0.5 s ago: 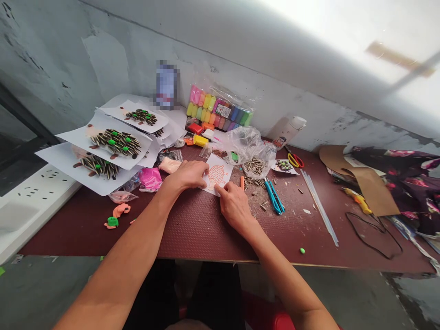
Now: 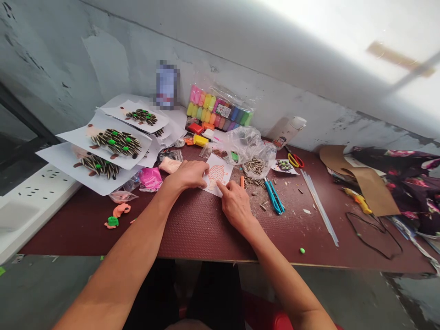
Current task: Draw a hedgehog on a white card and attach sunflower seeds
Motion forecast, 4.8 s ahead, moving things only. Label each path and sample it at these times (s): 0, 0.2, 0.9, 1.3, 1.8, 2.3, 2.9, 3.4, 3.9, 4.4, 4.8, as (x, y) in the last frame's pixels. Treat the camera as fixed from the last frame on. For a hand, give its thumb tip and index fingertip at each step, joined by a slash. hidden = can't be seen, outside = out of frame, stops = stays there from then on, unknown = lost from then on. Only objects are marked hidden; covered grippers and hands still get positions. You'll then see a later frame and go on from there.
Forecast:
white card with hedgehog drawing: (217, 174) (218, 174) (218, 173) (217, 174) (217, 173) (216, 173) (217, 173) (216, 174) (215, 175) (210, 184) (209, 186)
left hand: (203, 184)/(206, 177) (203, 184)/(206, 176) (201, 184)/(206, 177) (201, 184)/(205, 177) (201, 184)/(206, 177) (200, 184)/(205, 177) (201, 184)/(205, 177) (201, 185)/(205, 178) (202, 167)/(202, 167) (202, 169)/(206, 171) (205, 171)/(207, 173)
right hand: (224, 191)/(215, 184) (221, 193)/(214, 191) (218, 194)/(207, 189) (221, 195)/(210, 189) (219, 197)/(210, 192) (218, 196)/(207, 191) (217, 196)/(207, 190) (221, 190)/(220, 188) (217, 190)/(216, 193) (221, 188)/(217, 189) (213, 183)/(211, 187)

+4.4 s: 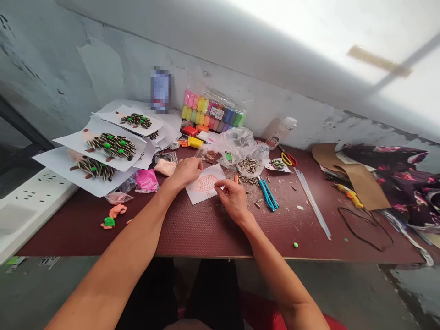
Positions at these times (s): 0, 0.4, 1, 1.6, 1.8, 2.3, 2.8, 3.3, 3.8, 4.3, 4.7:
left hand: (197, 169)/(201, 171) (200, 171)/(202, 173) (198, 172)/(202, 173) (199, 171)/(203, 173) (199, 172)/(203, 173) (192, 178)/(199, 179) stops
right hand: (216, 187)/(212, 188) (208, 182)/(207, 187) (211, 193)/(211, 198) (201, 194)/(194, 193) (201, 197)/(194, 197) (202, 197)/(191, 194) (199, 195)/(191, 194) (203, 192)/(189, 188) (198, 195)/(190, 193) (205, 191)/(192, 188) (205, 192)/(193, 189)

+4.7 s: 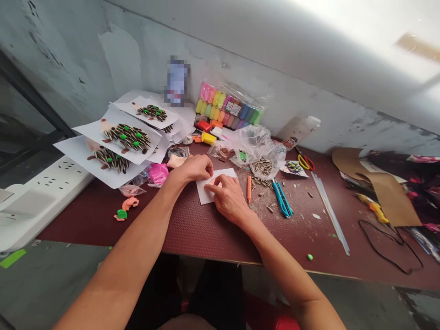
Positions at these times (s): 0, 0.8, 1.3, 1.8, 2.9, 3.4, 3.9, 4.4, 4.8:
right hand: (216, 191)/(204, 187) (218, 190)/(207, 187) (218, 190)/(207, 185) (216, 189)/(204, 188) (217, 187)/(208, 186) (222, 186)/(213, 181) (215, 187)/(206, 184) (218, 188)/(208, 186) (224, 187)/(212, 180)

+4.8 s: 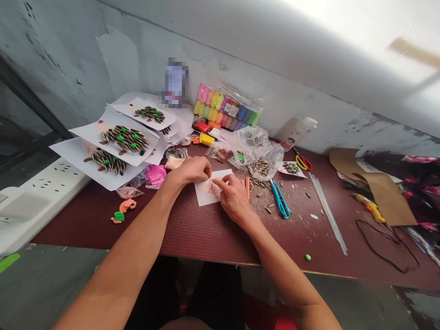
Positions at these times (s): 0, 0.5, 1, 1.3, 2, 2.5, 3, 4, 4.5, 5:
right hand: (222, 188)/(210, 181) (218, 189)/(208, 187) (220, 188)/(210, 185) (217, 189)/(209, 188) (222, 190)/(212, 191) (219, 191)/(209, 187) (218, 191)/(207, 188) (217, 192)/(208, 189) (219, 191)/(209, 184) (216, 193)/(207, 188)

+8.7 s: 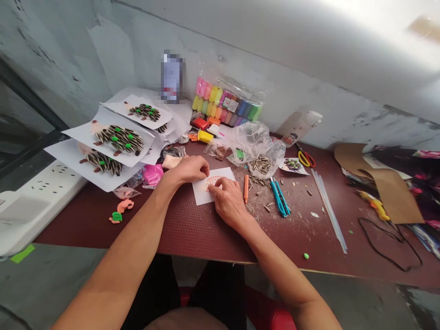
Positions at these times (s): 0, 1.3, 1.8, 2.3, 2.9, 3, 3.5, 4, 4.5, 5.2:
right hand: (215, 191)/(207, 190) (212, 193)/(207, 193) (213, 191)/(208, 189) (214, 190)/(205, 187) (214, 189)/(203, 185) (213, 190)/(200, 185) (211, 191)/(199, 186) (210, 193)/(197, 185) (209, 193)/(195, 187) (210, 192)/(198, 189)

